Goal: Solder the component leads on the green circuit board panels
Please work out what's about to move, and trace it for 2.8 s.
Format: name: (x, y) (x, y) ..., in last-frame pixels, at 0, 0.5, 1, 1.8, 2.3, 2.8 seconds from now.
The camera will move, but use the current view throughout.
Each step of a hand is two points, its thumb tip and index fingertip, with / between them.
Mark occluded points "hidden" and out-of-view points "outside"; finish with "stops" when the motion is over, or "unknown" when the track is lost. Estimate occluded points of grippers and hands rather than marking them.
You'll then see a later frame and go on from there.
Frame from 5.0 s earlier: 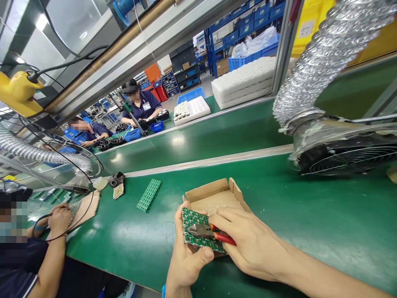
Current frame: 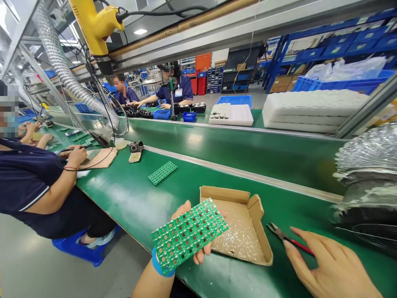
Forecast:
green circuit board panel: (190, 234) (200, 247) (205, 246) (233, 226) (251, 241) outside
shallow cardboard box: (236, 225) (236, 225) (236, 225) (236, 225) (236, 225) (240, 216)
left hand: (190, 201)/(222, 234) (202, 208)/(213, 271) (197, 202)/(222, 263) (210, 215)/(214, 218) (228, 228)/(228, 233) (266, 272)/(261, 242)
right hand: (288, 244)/(290, 233) (239, 263)/(229, 227) (246, 267)/(245, 218) (271, 256)/(289, 214) (291, 279)/(312, 234) outside

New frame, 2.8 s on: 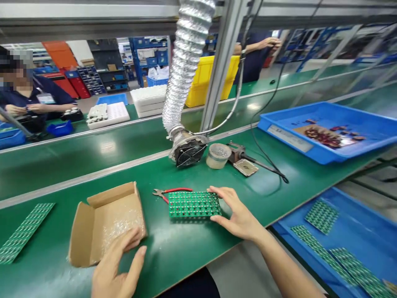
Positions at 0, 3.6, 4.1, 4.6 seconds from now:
shallow cardboard box: (109, 225) (99, 224) (99, 224) (95, 221)
solder wire: hidden hidden outside (99, 153)
right hand: (213, 214)/(210, 188) (175, 184)/(167, 177) (14, 105)/(20, 104) (137, 185)/(146, 195)

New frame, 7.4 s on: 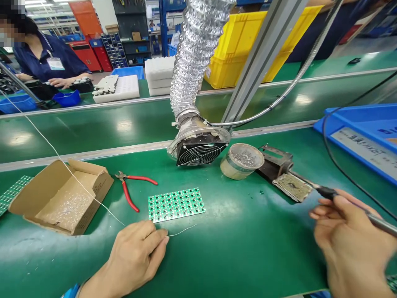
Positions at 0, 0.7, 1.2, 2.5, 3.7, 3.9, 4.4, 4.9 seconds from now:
solder wire: (74, 177) (83, 190) (87, 193) (92, 194) (90, 190) stops
soldering iron: (350, 207) (274, 232) (267, 219) (267, 211) (253, 225) (252, 223) stops
left hand: (162, 238)/(166, 237) (163, 240)/(170, 230) (163, 238)/(166, 237) (164, 236)/(167, 235) stops
right hand: (327, 198)/(337, 193) (244, 228)/(239, 217) (238, 219)/(232, 210) (244, 210)/(237, 205) (230, 222)/(222, 214) (230, 220)/(223, 213) (226, 219)/(220, 212) (226, 219)/(220, 212)

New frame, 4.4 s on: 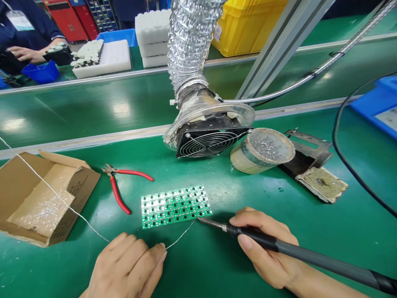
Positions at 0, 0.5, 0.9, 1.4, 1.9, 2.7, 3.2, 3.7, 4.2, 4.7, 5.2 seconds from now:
solder wire: (56, 194) (57, 193) (56, 192) (57, 187) (57, 182) (56, 176) (61, 180) (64, 181) (26, 140) stops
soldering iron: (278, 245) (278, 244) (278, 242) (278, 242) (277, 235) (271, 246) (265, 242) (281, 236) (284, 189) (271, 179) (269, 184)
left hand: (158, 251)/(164, 249) (159, 248)/(164, 248) (160, 250)/(165, 248) (164, 245)/(169, 244) (163, 246)/(167, 244) (166, 242)/(169, 242) (165, 243)/(165, 248) (162, 241)/(165, 239) (151, 133)/(153, 127) (174, 91)/(170, 91) (160, 86)/(156, 95)
right hand: (241, 234)/(233, 227) (240, 233)/(233, 226) (241, 233)/(234, 224) (240, 231)/(233, 224) (241, 226)/(233, 217) (231, 232)/(227, 227) (229, 232)/(224, 225) (246, 223)/(238, 212) (246, 178)/(236, 176) (248, 175)/(242, 179) (244, 180)/(238, 181)

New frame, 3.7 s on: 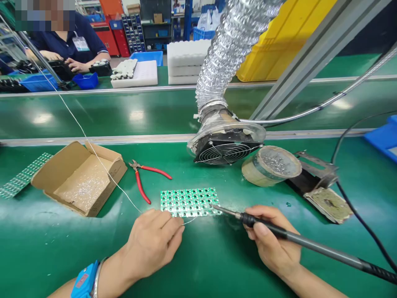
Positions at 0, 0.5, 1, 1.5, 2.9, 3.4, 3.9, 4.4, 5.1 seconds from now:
solder wire: (102, 166) (90, 129) (90, 129) (90, 129) (115, 154) (103, 161) stops
soldering iron: (287, 235) (292, 198) (281, 188) (279, 192) (281, 201) (278, 209) (288, 219) (279, 236) (278, 224)
left hand: (180, 225)/(182, 225) (186, 135)/(186, 132) (200, 106)/(196, 105) (191, 101)/(185, 107) (187, 240)/(190, 243) (178, 242)/(184, 241) (178, 231)/(183, 231) stops
right hand: (255, 222)/(248, 213) (258, 184)/(248, 182) (260, 181)/(254, 184) (256, 185)/(250, 186) (256, 190)/(247, 189) (255, 201)/(244, 199) (254, 214)/(250, 209) (242, 229)/(241, 221) (246, 214)/(240, 207)

